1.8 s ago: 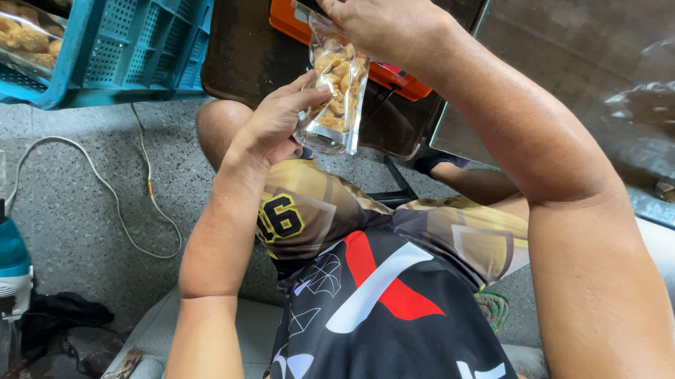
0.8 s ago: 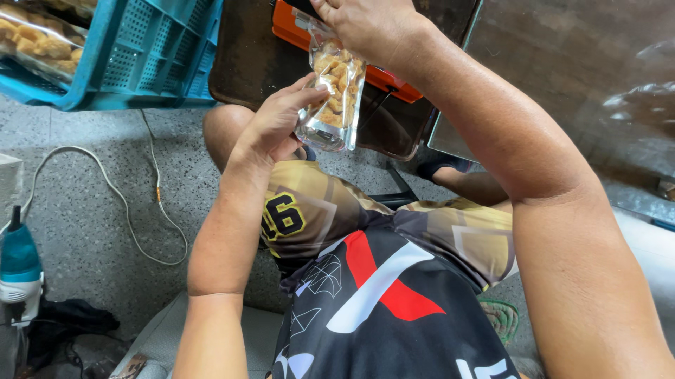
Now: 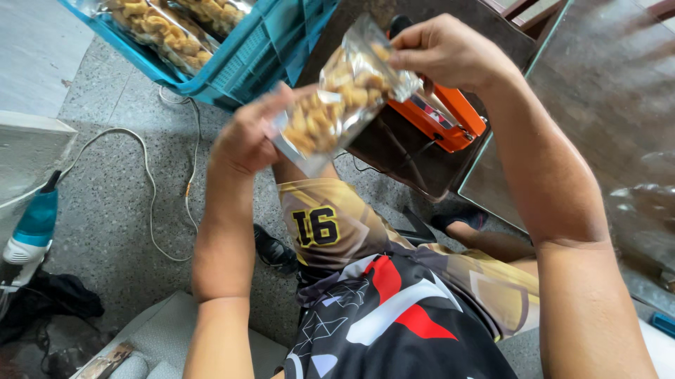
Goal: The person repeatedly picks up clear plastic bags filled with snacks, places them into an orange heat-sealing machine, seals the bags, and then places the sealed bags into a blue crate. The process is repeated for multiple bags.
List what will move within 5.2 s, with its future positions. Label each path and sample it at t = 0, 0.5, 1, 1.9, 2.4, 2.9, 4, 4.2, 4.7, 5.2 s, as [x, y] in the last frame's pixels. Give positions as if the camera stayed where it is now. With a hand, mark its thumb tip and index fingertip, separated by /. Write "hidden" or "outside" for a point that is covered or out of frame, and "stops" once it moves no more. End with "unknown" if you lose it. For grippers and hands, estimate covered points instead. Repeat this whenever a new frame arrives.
clear bag of snacks: [340, 100] [279, 46] outside hidden hidden hidden hidden hidden hidden hidden
clear bag of snacks: hidden hidden hidden hidden hidden outside [398, 130] stops

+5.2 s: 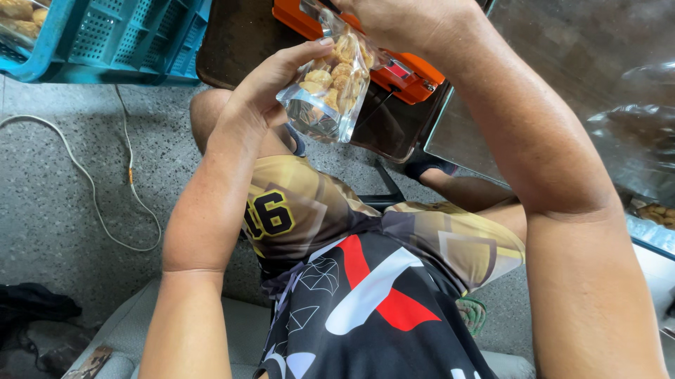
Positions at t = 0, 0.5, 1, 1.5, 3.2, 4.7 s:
orange heat sealer with black-handled lever: [364, 44] [365, 44] [357, 41] [371, 21] [346, 23] [346, 23]
clear bag of snacks: [331, 80] [336, 82] [333, 82] [314, 87] hidden hidden
clear bag of snacks: [654, 213] [654, 213] [654, 213] [654, 213] hidden [551, 193]
left hand: [328, 43]/[346, 57] [330, 43]/[351, 57] [331, 47]/[349, 61] [299, 61]/[327, 66] outside [619, 213]/[656, 163]
right hand: [363, 30]/[344, 3] [349, 17]/[354, 11] [371, 41]/outside [389, 7]/outside outside outside

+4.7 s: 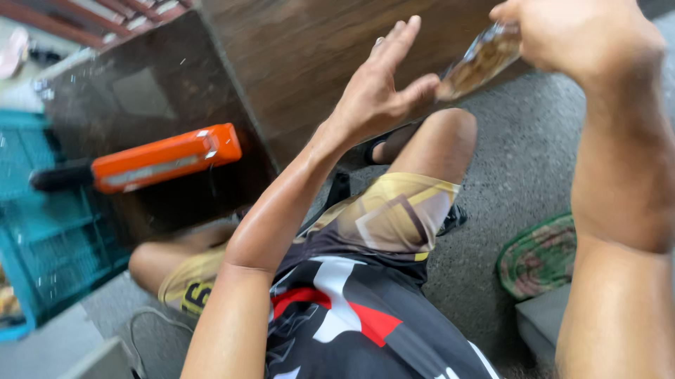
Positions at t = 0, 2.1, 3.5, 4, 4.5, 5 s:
orange heat sealer with black-handled lever: [153, 160] [165, 164] [142, 169] [131, 173] stops
clear bag of snacks: [482, 60] [87, 260] [71, 308] outside hidden hidden
left hand: [435, 85]/[415, 16] [127, 222]/[153, 207] [118, 269]/[141, 245] outside/[35, 323] unknown
right hand: [532, 34]/[493, 11] [140, 164]/[104, 160] [111, 166]/[100, 153] [68, 260]/[83, 251] outside outside

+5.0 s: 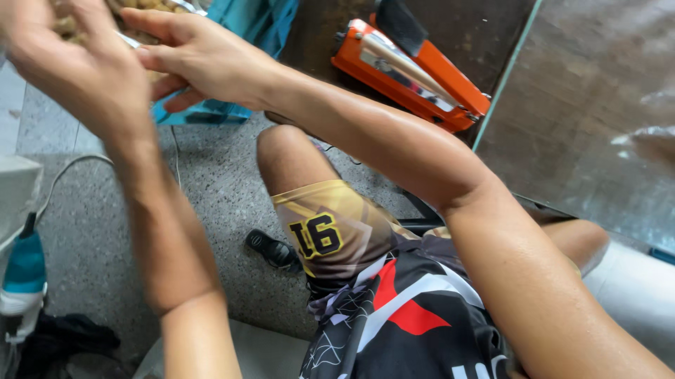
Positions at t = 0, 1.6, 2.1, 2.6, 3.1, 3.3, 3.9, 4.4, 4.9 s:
orange heat sealer with black-handled lever: [417, 72] [417, 72] [417, 72] [402, 75] [396, 76] stops
clear bag of snacks: hidden outside [451, 195] [374, 128] [376, 128] [379, 130] [379, 130] [378, 128] [359, 142]
left hand: [115, 11]/outside outside [445, 203]/[445, 158] [356, 119]/[368, 123] [365, 117]/[371, 121] [367, 117]/[375, 122] [364, 113]/[375, 121] [364, 114]/[374, 120] [337, 139]/[351, 135]
right hand: [142, 54]/[126, 10] outside [499, 141]/[479, 106] [434, 55]/[395, 19] [424, 58]/[383, 33] [409, 67]/[378, 34] [397, 76]/[376, 33] [398, 83]/[376, 35] [453, 70]/[395, 35]

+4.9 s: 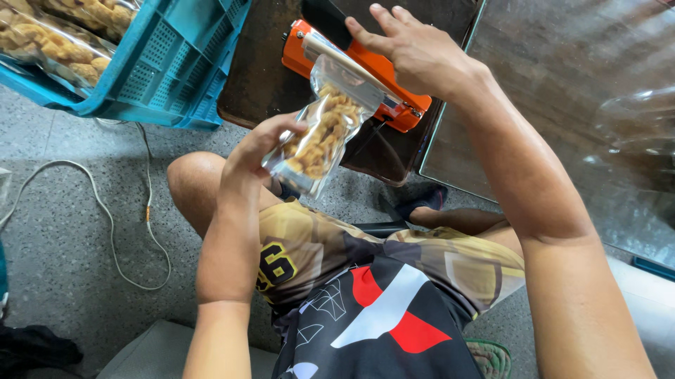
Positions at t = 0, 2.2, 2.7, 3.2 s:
left hand: [300, 124]/[317, 123] outside outside [280, 17]/[294, 31]

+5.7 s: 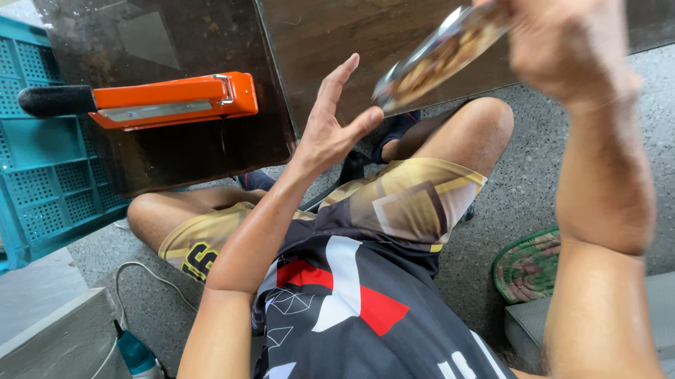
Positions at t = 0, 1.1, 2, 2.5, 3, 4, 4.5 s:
orange heat sealer with black-handled lever: [158, 101] [158, 101] [158, 101] [160, 86] [175, 87] [177, 90] [177, 93]
clear bag of snacks: [441, 58] [224, 173] [170, 159] [138, 146] [144, 144] stops
left hand: [376, 116]/[352, 59] [203, 185]/[218, 160] [148, 166]/[171, 147] [103, 146]/[129, 134] [109, 142]/[138, 133] stops
right hand: [498, 14]/[469, 15] [328, 98]/[332, 88] [232, 74]/[170, 61] [132, 65]/[86, 66] [145, 76]/[92, 77] [144, 86]/[114, 72] [151, 90]/[113, 75]

